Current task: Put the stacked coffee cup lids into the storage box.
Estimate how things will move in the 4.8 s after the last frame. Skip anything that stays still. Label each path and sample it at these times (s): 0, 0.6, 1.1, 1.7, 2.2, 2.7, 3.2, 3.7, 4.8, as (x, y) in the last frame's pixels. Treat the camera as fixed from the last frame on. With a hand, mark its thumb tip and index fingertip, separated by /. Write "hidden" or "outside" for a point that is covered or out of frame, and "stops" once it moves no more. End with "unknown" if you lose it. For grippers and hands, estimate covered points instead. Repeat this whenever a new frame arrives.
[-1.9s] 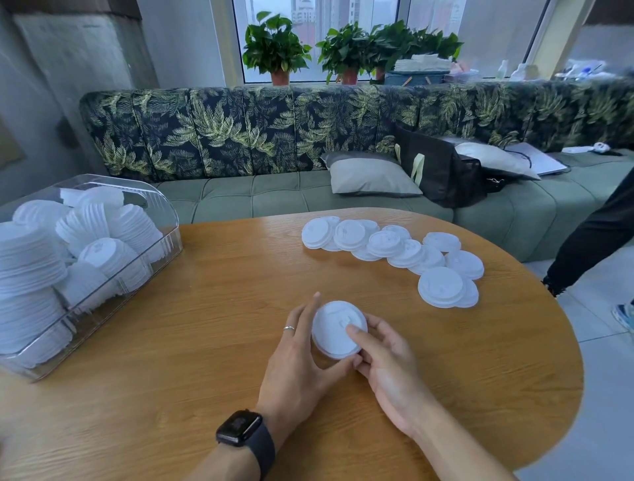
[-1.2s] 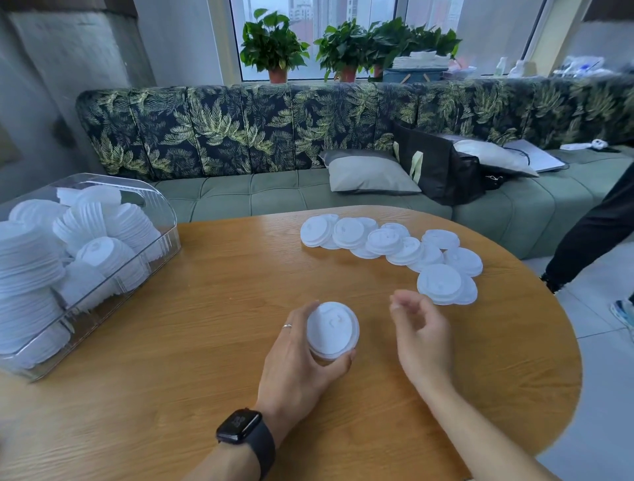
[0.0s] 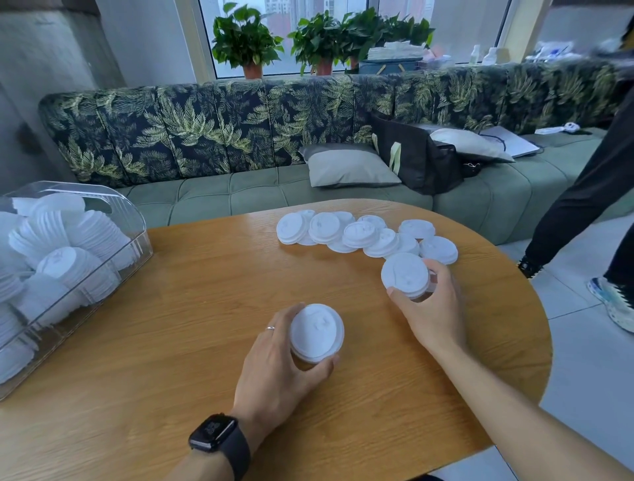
stack of white cup lids: (316, 332) (271, 324) (295, 327) (297, 330) (306, 333) (304, 331) (295, 331) (268, 331) (289, 320)
small stack of white cup lids: (405, 275) (325, 335) (328, 327) (326, 339) (327, 356) (327, 356) (327, 356) (322, 339) (313, 329)
left hand: (339, 363)/(305, 304) (296, 343)/(257, 300) (314, 361)/(288, 300) (318, 364)/(288, 303) (325, 369)/(295, 304) (326, 368)/(297, 303) (312, 364)/(284, 303) (290, 355)/(256, 307) (312, 326)/(275, 304)
right hand: (389, 289)/(420, 261) (321, 365)/(335, 310) (324, 358)/(328, 298) (334, 326)/(320, 304) (332, 312)/(317, 304) (312, 328)/(307, 304) (331, 309)/(324, 302) (306, 361)/(336, 310) (303, 348)/(320, 306)

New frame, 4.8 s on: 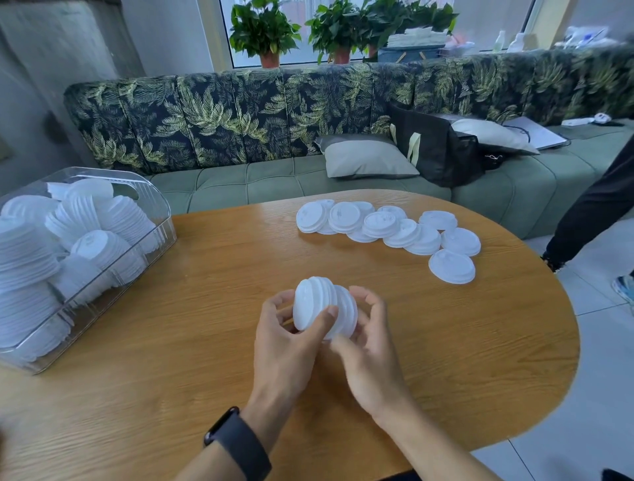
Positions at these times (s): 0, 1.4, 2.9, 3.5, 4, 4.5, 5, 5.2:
stack of white cup lids: (314, 304) (316, 313) (329, 323) (326, 327) (335, 328) (385, 318) (382, 309) (374, 310)
white cup lid: (452, 266) (452, 266) (452, 266) (452, 266) (452, 266) (456, 264) (457, 263) (442, 278)
left hand: (339, 310)/(300, 289) (339, 337)/(301, 288) (353, 357)/(318, 287) (353, 355)/(323, 293) (352, 359)/(331, 296) (405, 346)/(376, 286) (408, 335)/(372, 280) (399, 333)/(360, 282)
right hand: (327, 332)/(345, 292) (316, 321)/(321, 308) (347, 307)/(335, 316) (326, 321)/(323, 312) (395, 290)/(394, 280) (439, 268)/(468, 253) (435, 271)/(469, 246) (414, 294)/(444, 260)

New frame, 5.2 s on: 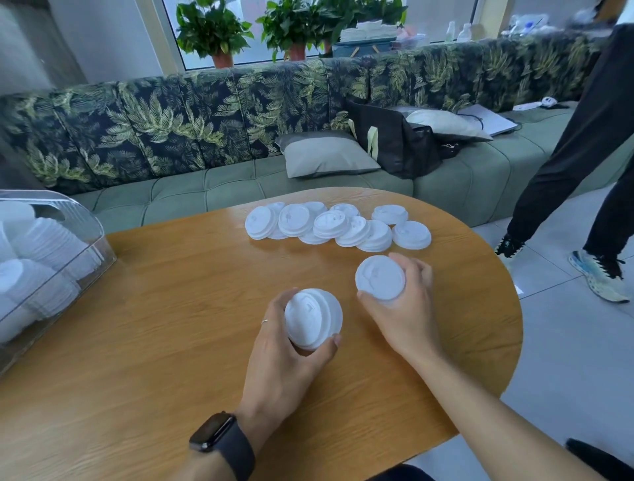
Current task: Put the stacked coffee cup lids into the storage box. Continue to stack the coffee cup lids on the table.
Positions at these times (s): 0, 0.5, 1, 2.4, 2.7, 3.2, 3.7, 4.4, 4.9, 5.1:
stack of white cup lids: (313, 318) (263, 320) (246, 322) (268, 324) (270, 326) (263, 329) (151, 310) outside outside outside
white cup lid: (380, 278) (298, 321) (272, 334) hidden hidden hidden hidden hidden hidden hidden
left hand: (340, 340)/(299, 290) (290, 337)/(248, 298) (270, 338)/(224, 301) (288, 348)/(252, 289) (290, 350)/(249, 286) (280, 357)/(246, 305) (160, 349)/(112, 308) outside outside outside
right hand: (360, 295)/(388, 256) (278, 336)/(302, 297) (277, 334)/(285, 308) (263, 316)/(263, 308) (265, 319)/(264, 305) (257, 314)/(266, 300) (185, 295)/(167, 307) (43, 329)/(25, 333) (36, 337)/(13, 341) (43, 339)/(20, 342)

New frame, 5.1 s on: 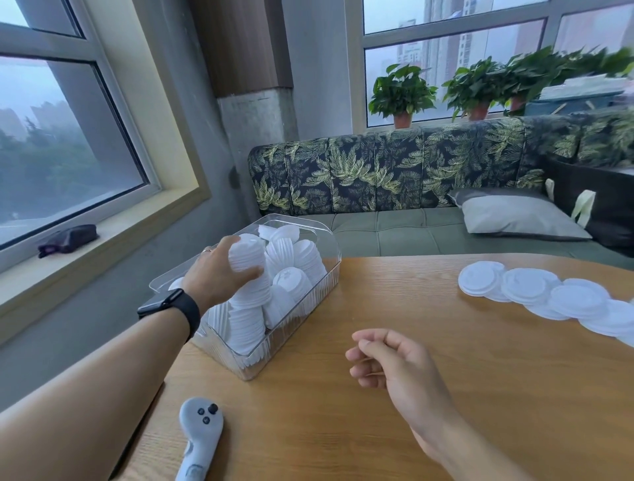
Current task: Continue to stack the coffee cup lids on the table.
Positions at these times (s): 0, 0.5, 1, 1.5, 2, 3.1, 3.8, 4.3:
stack of white cup lids: (578, 299) (578, 299) (578, 299) (578, 299) (576, 300) (539, 355) (526, 353) (533, 356)
left hand: (261, 266)/(239, 240) (327, 271)/(326, 288) (502, 368)/(488, 395) (511, 342)/(496, 365) (511, 343)/(498, 366) (537, 387)/(509, 325) (546, 379)/(501, 323) (550, 381)/(505, 322)
right hand: (366, 345)/(353, 342) (422, 361)/(410, 355) (561, 390)/(555, 385) (568, 336)/(571, 317) (560, 305)/(594, 288) (536, 368)/(549, 324) (592, 341)/(596, 327) (586, 321)/(627, 303)

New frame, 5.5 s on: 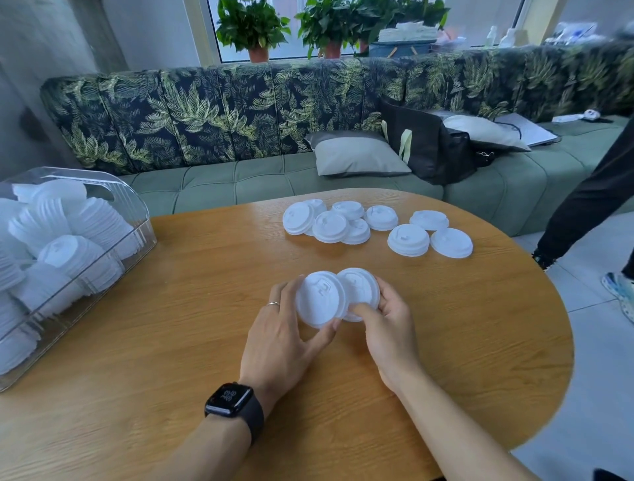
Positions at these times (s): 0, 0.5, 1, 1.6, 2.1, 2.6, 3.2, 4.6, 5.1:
stack of white cup lids: (321, 300) (323, 298) (324, 300) (320, 302) (334, 292) (345, 273) (330, 287) (310, 309) (325, 316)
white cup lid: (408, 238) (408, 238) (408, 238) (408, 238) (408, 238) (407, 236) (366, 274) (339, 302) hidden
left hand: (339, 320)/(302, 275) (341, 319)/(302, 281) (339, 321)/(303, 283) (342, 327)/(302, 279) (349, 315)/(316, 268) (362, 291)/(328, 253) (356, 312)/(314, 265) (334, 338)/(300, 283) (337, 346)/(306, 283)
right hand: (351, 308)/(356, 276) (352, 302)/(340, 291) (324, 304)/(325, 296) (342, 288)/(337, 284) (393, 267)/(398, 251) (393, 237)/(422, 220) (347, 294)/(372, 256) (353, 277)/(335, 285) (339, 277)/(324, 288)

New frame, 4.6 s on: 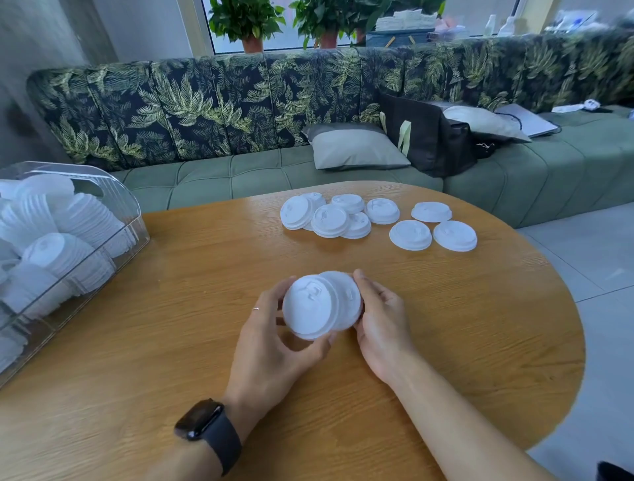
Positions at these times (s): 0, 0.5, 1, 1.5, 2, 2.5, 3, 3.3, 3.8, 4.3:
stack of white cup lids: (311, 307) (326, 314) (321, 308) (322, 311) (323, 318) (334, 296) (345, 268) (345, 270) (325, 295) (322, 305)
white cup lid: (410, 235) (410, 235) (410, 235) (410, 235) (410, 235) (410, 235) (406, 233) (396, 238) (373, 290) (353, 302)
left hand: (336, 338)/(299, 280) (340, 346)/(306, 279) (334, 339)/(305, 276) (338, 343)/(304, 276) (344, 348)/(310, 280) (354, 325)/(320, 266) (366, 291)/(329, 244) (367, 292)/(329, 245) (355, 322)/(309, 269) (350, 333)/(306, 276)
right hand: (355, 273)/(336, 282) (340, 273)/(324, 285) (307, 312)/(311, 289) (311, 305)/(308, 294) (313, 301)/(311, 289) (374, 265)/(373, 254) (402, 236)/(418, 217) (386, 243)/(407, 220) (346, 306)/(373, 264) (351, 310)/(356, 275)

